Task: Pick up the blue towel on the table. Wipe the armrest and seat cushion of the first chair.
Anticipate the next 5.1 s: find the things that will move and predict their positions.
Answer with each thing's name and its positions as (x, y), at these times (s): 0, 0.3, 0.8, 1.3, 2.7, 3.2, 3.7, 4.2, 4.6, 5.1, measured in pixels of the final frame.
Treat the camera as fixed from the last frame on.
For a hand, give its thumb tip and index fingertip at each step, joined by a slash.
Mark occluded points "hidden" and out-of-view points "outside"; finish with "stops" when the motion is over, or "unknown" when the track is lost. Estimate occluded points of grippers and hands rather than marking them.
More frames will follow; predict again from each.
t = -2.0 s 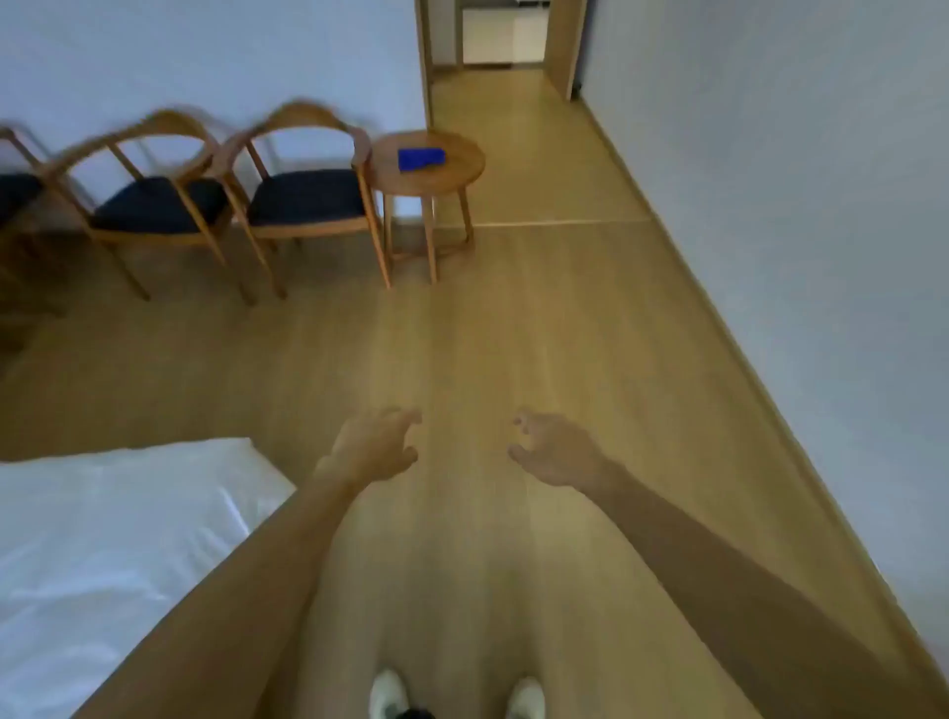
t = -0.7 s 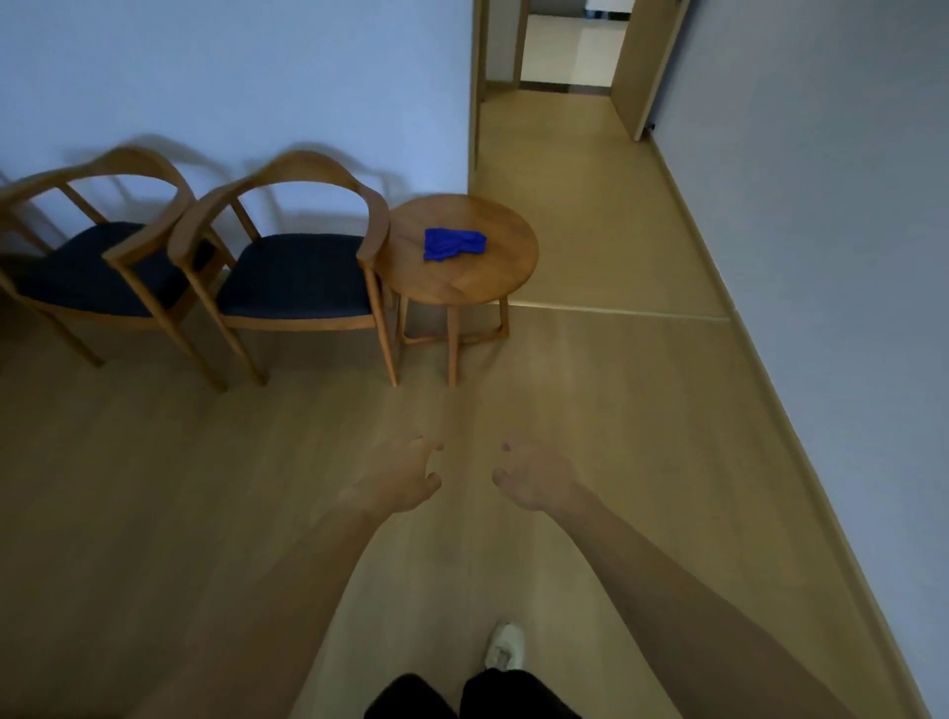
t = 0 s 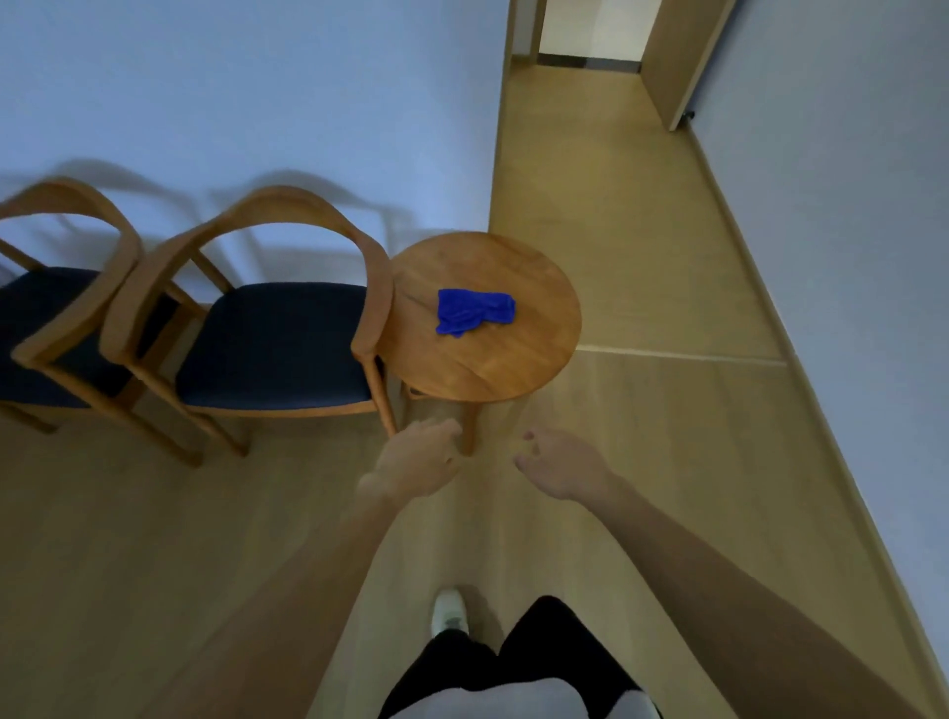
blue towel: (473, 310) (473, 310) (473, 310) (474, 308) (469, 236) (478, 352) (481, 353) (416, 287) (253, 283) (112, 323)
left hand: (454, 458)/(457, 437) (456, 364)/(460, 349) (443, 299)/(442, 294) (457, 303)/(438, 300) (459, 217)/(455, 209) (448, 343)/(449, 334) (476, 364)/(464, 357) (400, 271)/(400, 256) (217, 268)/(190, 253) (44, 301)/(45, 307)
right hand: (514, 454)/(526, 440) (506, 376)/(515, 362) (481, 301)/(483, 295) (487, 321)/(491, 305) (496, 235)/(493, 233) (495, 352)/(496, 354) (497, 356)/(508, 329) (422, 289)/(420, 279) (236, 265)/(238, 268) (93, 291)/(95, 290)

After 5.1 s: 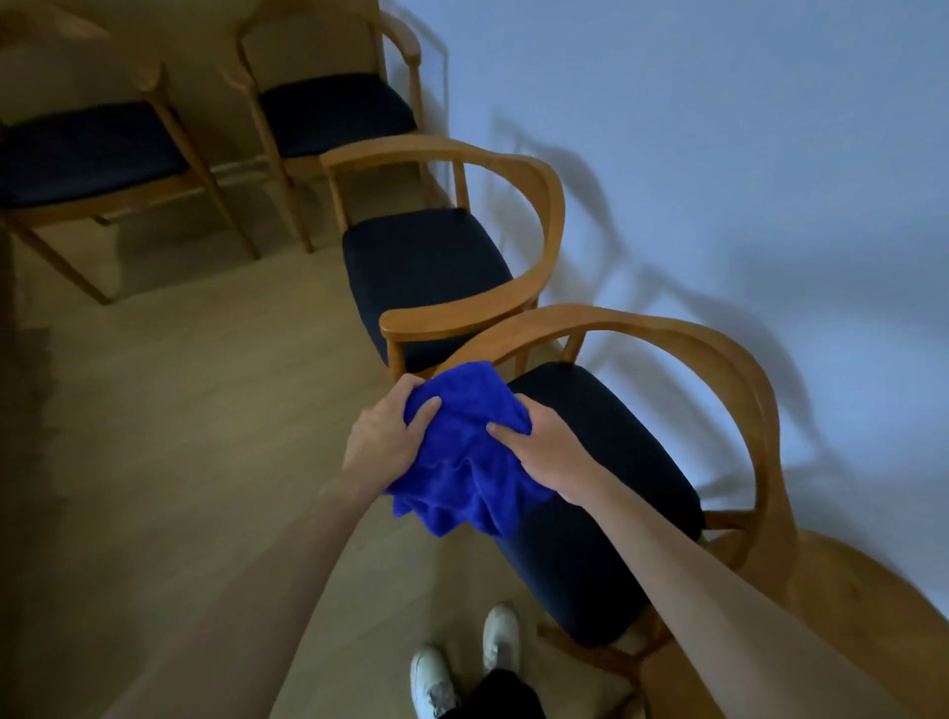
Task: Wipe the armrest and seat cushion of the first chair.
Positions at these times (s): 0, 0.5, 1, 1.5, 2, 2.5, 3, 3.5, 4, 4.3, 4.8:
blue towel: (464, 449) (461, 372) (457, 363) (473, 361) (485, 357) (438, 400) (489, 353) (429, 415) (462, 376) (528, 340) (516, 349)
left hand: (436, 392)/(431, 387) (432, 348)/(431, 333) (434, 387)/(423, 365) (462, 389)/(438, 365) (474, 391)/(447, 370) (439, 439)/(400, 413) (492, 377)/(465, 342) (417, 465)/(392, 443) (460, 414)/(428, 382) (528, 356)/(513, 313) (498, 388)/(474, 331)
right hand: (483, 421)/(484, 410) (479, 356)/(480, 347) (468, 409)/(434, 352) (466, 386)/(445, 351) (474, 387)/(451, 355) (436, 429)/(399, 399) (487, 383)/(474, 338) (436, 450)/(391, 416) (455, 409)/(430, 367) (526, 365)/(520, 316) (512, 382)/(493, 332)

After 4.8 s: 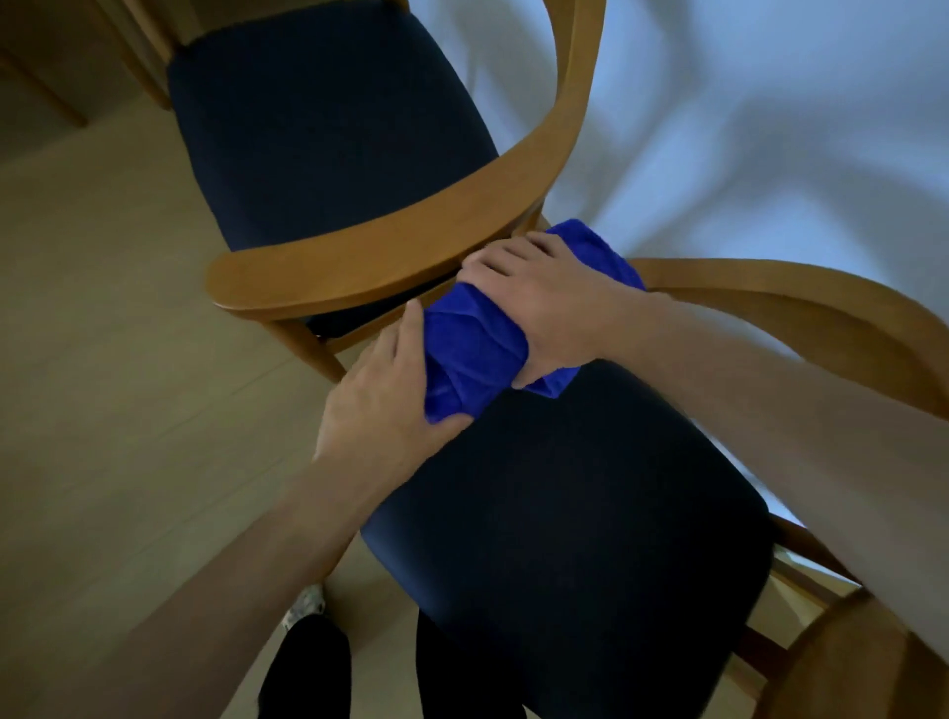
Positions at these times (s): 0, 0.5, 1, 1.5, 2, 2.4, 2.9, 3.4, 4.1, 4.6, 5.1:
blue towel: (512, 323) (560, 306) (577, 291) (473, 339) (366, 433) (393, 409) (599, 285) (724, 284) (757, 283) (783, 287) (847, 314)
left hand: (478, 414)/(416, 292) (442, 426)/(377, 371) (444, 420)/(377, 376) (429, 444)/(365, 396) (364, 550)/(291, 487) (370, 544)/(293, 471) (463, 416)/(394, 326) (553, 336)/(519, 257) (611, 295)/(608, 280) (616, 294)/(607, 278) (618, 292)/(616, 274)
right hand: (505, 390)/(459, 282) (548, 345)/(541, 264) (571, 326)/(564, 254) (468, 398)/(414, 312) (369, 504)/(284, 460) (388, 498)/(306, 433) (587, 327)/(596, 252) (703, 303)/(734, 242) (704, 293)/(713, 248) (721, 294)/(749, 244) (795, 308)/(863, 270)

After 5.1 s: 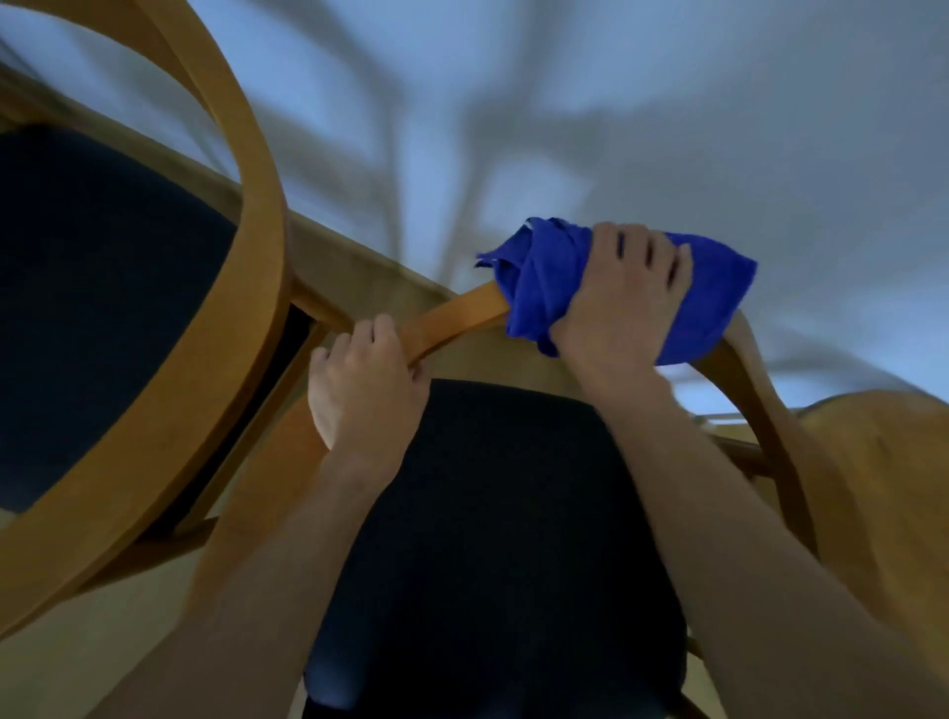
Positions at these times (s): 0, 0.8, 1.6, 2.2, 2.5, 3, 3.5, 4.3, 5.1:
blue towel: (611, 289) (707, 321) (778, 439) (737, 376) (730, 348) (711, 337) (605, 285) (727, 342) outside
left hand: (414, 363)/(394, 360) (649, 305)/(662, 259) (645, 325)/(667, 271) (648, 324)/(668, 274) (583, 313)/(584, 270) (506, 317)/(510, 304) (489, 333)/(500, 325) (588, 338)/(595, 270) (798, 648)/(926, 642)
right hand: (571, 301)/(604, 245) (660, 333)/(703, 276) (745, 421)/(792, 413) (707, 374)/(747, 341) (681, 340)/(728, 312) (666, 344)/(712, 298) (564, 308)/(566, 250) (680, 356)/(737, 318) (826, 717)/(899, 716)

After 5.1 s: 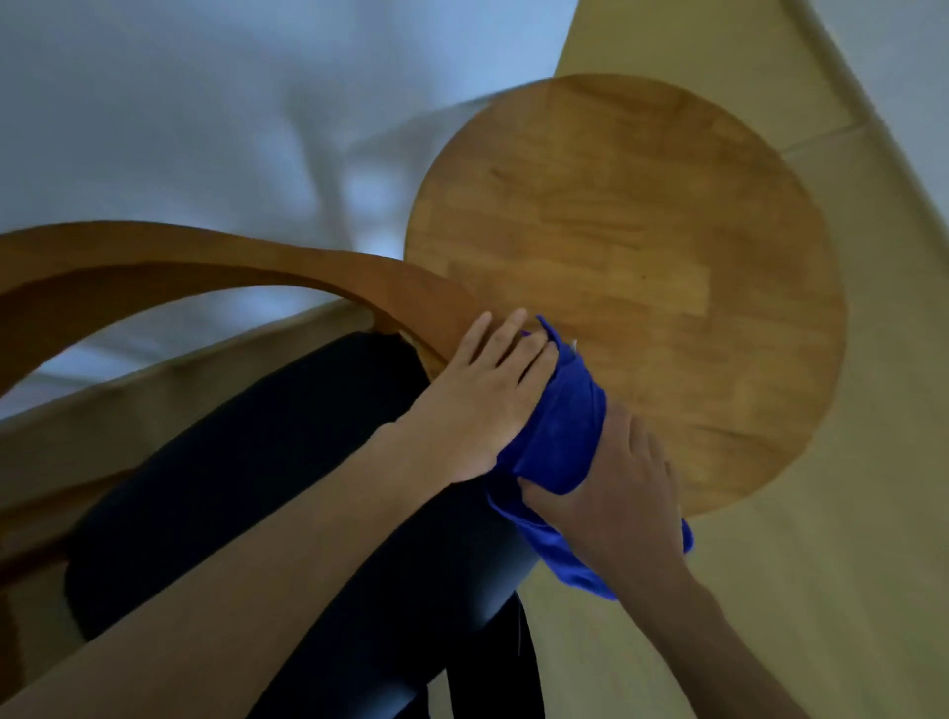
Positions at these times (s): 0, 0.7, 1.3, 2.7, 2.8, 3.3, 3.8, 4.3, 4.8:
blue towel: (571, 452) (439, 308) (451, 318) (566, 426) (558, 412) (628, 539) (621, 618) (589, 474) (520, 360)
left hand: (492, 432)/(552, 337) (385, 357)/(371, 240) (359, 351)/(376, 245) (474, 423)/(529, 334) (467, 412)/(519, 323) (531, 501)/(602, 442) (526, 562)/(600, 507) (478, 469)/(511, 375) (425, 387)/(437, 302)
right hand: (517, 478)/(589, 408) (374, 324)/(412, 250) (372, 331)/(421, 258) (478, 412)/(561, 362) (468, 394)/(551, 333) (568, 536)/(654, 502) (624, 592)/(653, 601) (522, 471)/(602, 388) (472, 405)/(538, 303)

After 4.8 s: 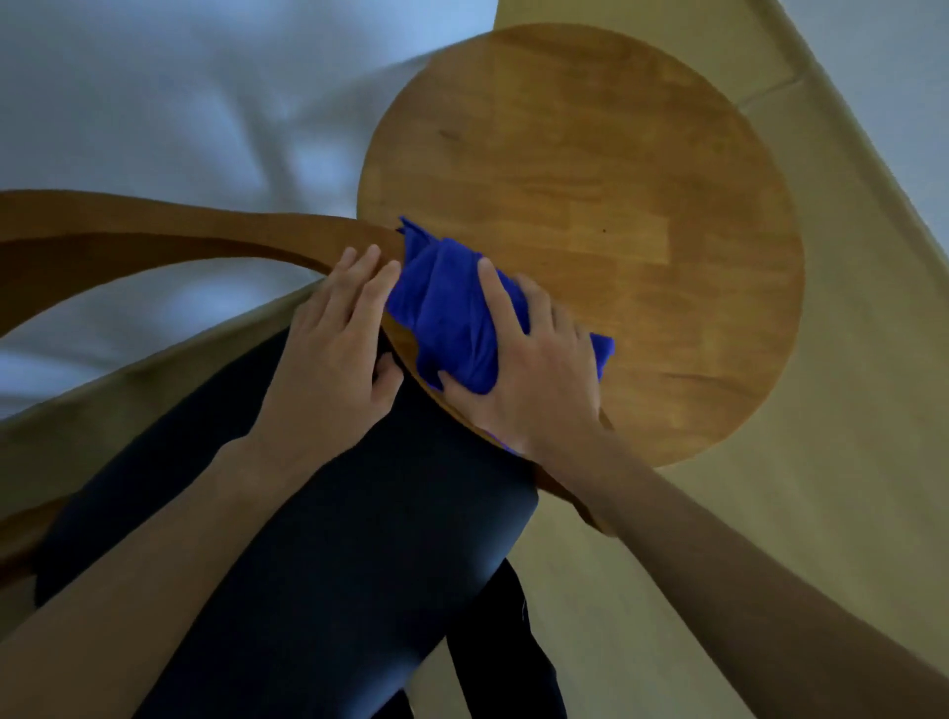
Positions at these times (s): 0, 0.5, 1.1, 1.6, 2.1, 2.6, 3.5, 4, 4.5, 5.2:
blue towel: (482, 322) (318, 254) outside outside outside outside outside outside outside outside
left hand: (387, 359)/(389, 268) (232, 293)/(197, 204) outside outside outside outside outside outside outside outside
right hand: (437, 372)/(495, 261) (294, 290)/(307, 184) outside outside outside outside outside outside outside outside

